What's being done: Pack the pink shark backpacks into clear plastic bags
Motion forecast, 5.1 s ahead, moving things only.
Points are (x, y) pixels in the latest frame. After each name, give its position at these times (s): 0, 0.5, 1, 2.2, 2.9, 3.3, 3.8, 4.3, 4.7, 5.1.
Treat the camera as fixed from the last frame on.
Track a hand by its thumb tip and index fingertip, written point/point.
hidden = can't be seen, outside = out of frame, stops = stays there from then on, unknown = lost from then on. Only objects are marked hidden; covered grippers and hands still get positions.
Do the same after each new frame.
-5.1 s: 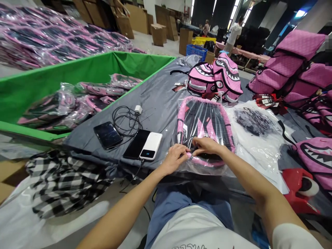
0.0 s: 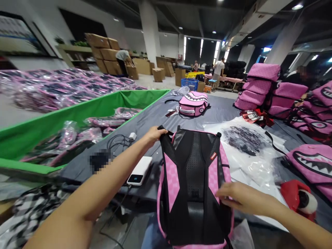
pink shark backpack with black straps: (195, 187) (194, 171) (188, 170) (193, 174) (192, 177) (194, 184) (192, 175) (190, 165) (191, 168) (192, 173)
left hand: (167, 132)/(163, 132) (156, 134)/(155, 137) (157, 124)/(157, 130) (205, 144)/(210, 141) unknown
right hand: (220, 199)/(213, 201) (157, 143)/(159, 145) (163, 133)/(160, 130) (212, 130)/(214, 128) (229, 149)/(232, 150) (218, 126)/(221, 125) (198, 138)/(199, 133) (200, 140)/(198, 134) (201, 146)/(199, 139) (199, 154)/(199, 146)

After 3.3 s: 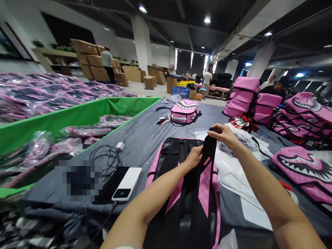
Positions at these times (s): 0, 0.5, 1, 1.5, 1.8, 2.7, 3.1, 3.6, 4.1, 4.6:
pink shark backpack with black straps: (186, 194) (184, 183) (182, 172) (184, 175) (185, 180) (185, 181) (184, 174) (184, 173) (178, 170) (181, 171)
left hand: (205, 152)/(207, 153) (194, 196)/(189, 207) unknown
right hand: (207, 133)/(211, 133) (189, 145)/(191, 140) (191, 147)/(190, 142) (192, 153)/(191, 146) (191, 162)/(191, 154) (199, 148)/(197, 142) (177, 140)/(175, 138) (170, 148)/(169, 142) (180, 158)/(178, 156) (175, 196)/(176, 195)

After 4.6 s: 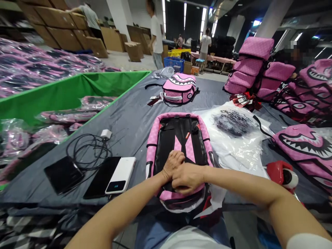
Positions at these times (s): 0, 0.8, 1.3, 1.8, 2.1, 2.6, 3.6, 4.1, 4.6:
pink shark backpack with black straps: (180, 158) (179, 174) (181, 169) (182, 168) (182, 167) (184, 169) stops
clear plastic bag with black print: hidden (235, 129) (235, 129) (231, 129) (232, 127) (201, 140) (207, 150) (186, 133) (179, 113)
left hand: (182, 158)/(184, 155) (187, 178)/(183, 164) (193, 154)/(188, 140) unknown
right hand: (175, 184)/(177, 182) (184, 146)/(181, 139) (200, 135)/(199, 131) (221, 125)/(222, 130) (232, 115)/(231, 121) (183, 136)/(186, 140) (195, 153)/(194, 140) (222, 138)/(223, 140) (207, 127)/(207, 127)

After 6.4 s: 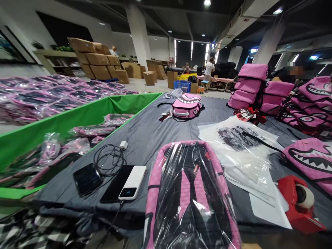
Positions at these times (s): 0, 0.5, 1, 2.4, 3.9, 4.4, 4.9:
pink shark backpack with black straps: (191, 197) (191, 197) (191, 197) (191, 197) (191, 197) (186, 152) (187, 159)
clear plastic bag with black print: hidden (189, 164) (183, 163) (182, 165) (185, 164) (191, 166) (188, 166)

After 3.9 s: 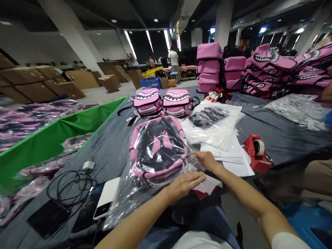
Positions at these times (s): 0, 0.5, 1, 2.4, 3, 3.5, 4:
pink shark backpack with black straps: (158, 149) (159, 149) (153, 155) stops
clear plastic bag with black print: (155, 160) (163, 160) (161, 161) (158, 181) (164, 169) (157, 164) (159, 174)
left hand: (195, 184)/(205, 179) (198, 140)/(194, 137) (199, 171)/(202, 165) outside (112, 231)/(119, 235) unknown
right hand: (196, 156)/(191, 154) (205, 147)/(198, 145) (221, 172)/(220, 172) (227, 181)/(231, 184) (211, 171)/(219, 173) (220, 177)/(218, 176) (220, 186)/(216, 183)

